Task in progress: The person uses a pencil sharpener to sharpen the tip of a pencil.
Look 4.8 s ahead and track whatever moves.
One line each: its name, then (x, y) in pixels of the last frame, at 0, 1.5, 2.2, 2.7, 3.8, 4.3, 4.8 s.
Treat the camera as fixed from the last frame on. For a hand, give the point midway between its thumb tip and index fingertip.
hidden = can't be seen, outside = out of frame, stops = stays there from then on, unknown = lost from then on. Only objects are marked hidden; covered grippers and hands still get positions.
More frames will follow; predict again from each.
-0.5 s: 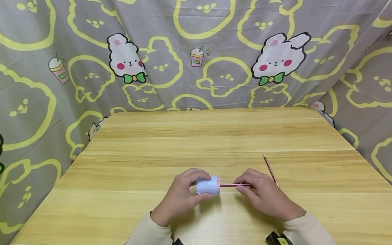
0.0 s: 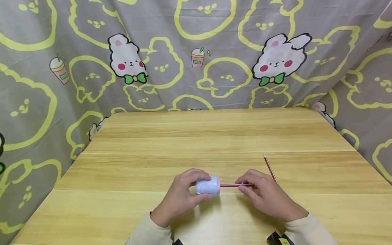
blue and pink pencil sharpener: (208, 186) (197, 177) (193, 174) (191, 174) (192, 176) (192, 178) (193, 180)
red striped pencil: (238, 185) (250, 171) (255, 164) (262, 163) (261, 176) (261, 180) (260, 180)
left hand: (212, 191) (203, 176) (198, 175) (196, 176) (194, 178) (195, 181) (195, 183)
right hand: (239, 189) (253, 176) (259, 169) (263, 169) (260, 181) (259, 183) (259, 185)

